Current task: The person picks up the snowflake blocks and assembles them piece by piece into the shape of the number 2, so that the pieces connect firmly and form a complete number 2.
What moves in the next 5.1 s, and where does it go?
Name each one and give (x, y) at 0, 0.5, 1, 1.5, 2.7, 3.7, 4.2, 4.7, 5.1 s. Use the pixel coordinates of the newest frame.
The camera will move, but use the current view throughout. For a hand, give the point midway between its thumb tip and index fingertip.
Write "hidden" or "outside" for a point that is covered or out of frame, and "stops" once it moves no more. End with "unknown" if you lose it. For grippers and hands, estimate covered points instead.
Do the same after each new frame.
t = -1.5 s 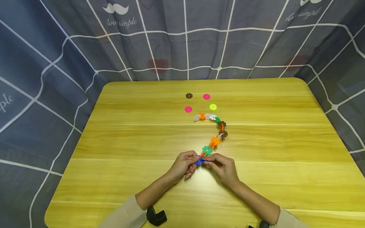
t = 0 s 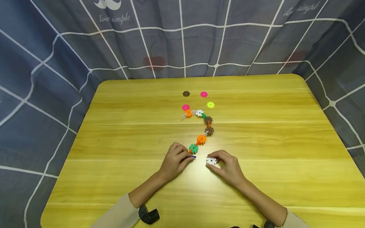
multicolored snowflake block chain: (201, 139) (202, 140) (202, 141) (202, 141) (204, 141) (208, 138) (206, 136) (200, 139) (192, 145)
white snowflake block: (212, 161) (204, 159) (201, 158) (200, 158) (199, 158) (203, 157) (204, 157) (197, 158) (193, 165)
left hand: (191, 160) (193, 161) (194, 161) (192, 160) (193, 161) (189, 160) (190, 162) (183, 163) (177, 176)
right hand: (206, 163) (199, 161) (196, 162) (198, 158) (199, 160) (202, 158) (202, 160) (198, 159) (202, 158)

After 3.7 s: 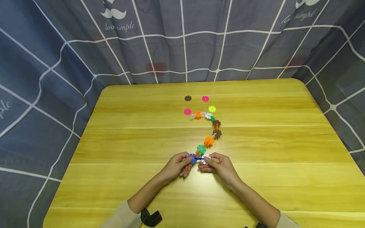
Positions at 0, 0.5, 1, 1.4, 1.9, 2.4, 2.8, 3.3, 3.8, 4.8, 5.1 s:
multicolored snowflake block chain: (209, 141) (207, 139) (202, 142) (194, 148) (194, 148) (194, 147) (194, 146) (194, 146) (195, 146) (191, 153) (191, 154)
white snowflake block: (205, 160) (206, 160) (199, 161) (195, 168) (194, 169) (194, 167) (193, 166) (192, 165) (193, 167) (186, 174) (188, 175)
left hand: (191, 163) (192, 165) (185, 166) (179, 178) (179, 160) (184, 170) (183, 167) (171, 129) (182, 120) unknown
right hand: (204, 161) (204, 162) (200, 162) (203, 161) (219, 110) (213, 106) (214, 110) (209, 109) (189, 120) (188, 125) (189, 124)

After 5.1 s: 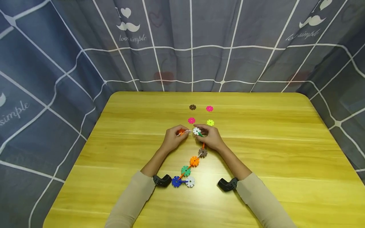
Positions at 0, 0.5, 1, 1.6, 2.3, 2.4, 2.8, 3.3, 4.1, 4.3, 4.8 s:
white snowflake block: (190, 182) (192, 182) (190, 181) (189, 180) (192, 182) (192, 182) (192, 182) (192, 183) (193, 183) (193, 183) (199, 179)
left hand: (187, 132) (189, 133) (190, 132) (190, 132) (186, 131) (186, 132) (186, 132) (187, 133) (187, 133) (185, 132) (174, 127)
right hand: (193, 131) (194, 131) (194, 130) (195, 129) (193, 131) (192, 131) (192, 132) (191, 133) (190, 132) (195, 127) (200, 139)

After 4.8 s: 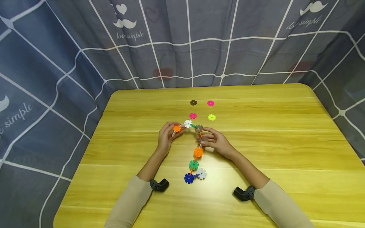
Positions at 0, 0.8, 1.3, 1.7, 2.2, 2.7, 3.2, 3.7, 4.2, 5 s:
multicolored snowflake block chain: (198, 152) (204, 151) (204, 151) (204, 152) (205, 150) (207, 153) (205, 147) stops
white snowflake block: (201, 174) (211, 172) (212, 172) (214, 172) (218, 168) (222, 170) (213, 168) (212, 167) stops
left hand: (175, 124) (173, 120) (201, 131) (201, 136) (198, 134) unknown

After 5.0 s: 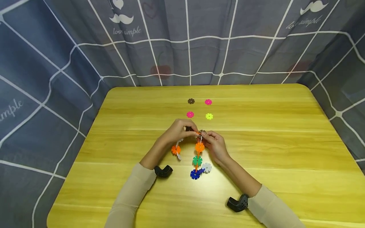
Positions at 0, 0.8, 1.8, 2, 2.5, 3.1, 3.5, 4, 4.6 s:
multicolored snowflake block chain: (200, 147) (199, 150) (202, 153) (197, 153) (196, 154) (198, 154) (198, 156) (200, 154) (203, 143)
white snowflake block: (206, 167) (208, 170) (212, 174) (205, 173) (206, 173) (210, 172) (212, 173) (210, 172) (201, 163)
right hand: (203, 135) (201, 137) (203, 139) (197, 139) (196, 139) (196, 140) (195, 142) (198, 139) (209, 134)

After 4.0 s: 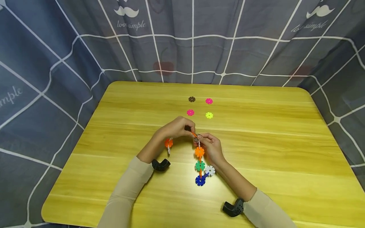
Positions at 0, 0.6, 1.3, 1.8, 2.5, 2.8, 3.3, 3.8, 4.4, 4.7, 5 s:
multicolored snowflake block chain: (200, 152) (203, 142) (195, 151) (195, 149) (199, 145) (200, 145) (200, 143) (200, 144) stops
white snowflake block: (210, 170) (201, 162) (195, 171) (194, 169) (191, 162) (192, 160) (192, 159) (193, 159) stops
yellow-green snowflake block: (209, 115) (209, 115) (209, 115) (210, 115) (203, 156) (201, 160) stops
left hand: (194, 136) (181, 118) (175, 143) (185, 171) (181, 160) (183, 158) (182, 157) (184, 158) (186, 155) stops
right hand: (198, 137) (209, 133) (213, 119) (210, 116) (205, 157) (201, 163) (203, 163) stops

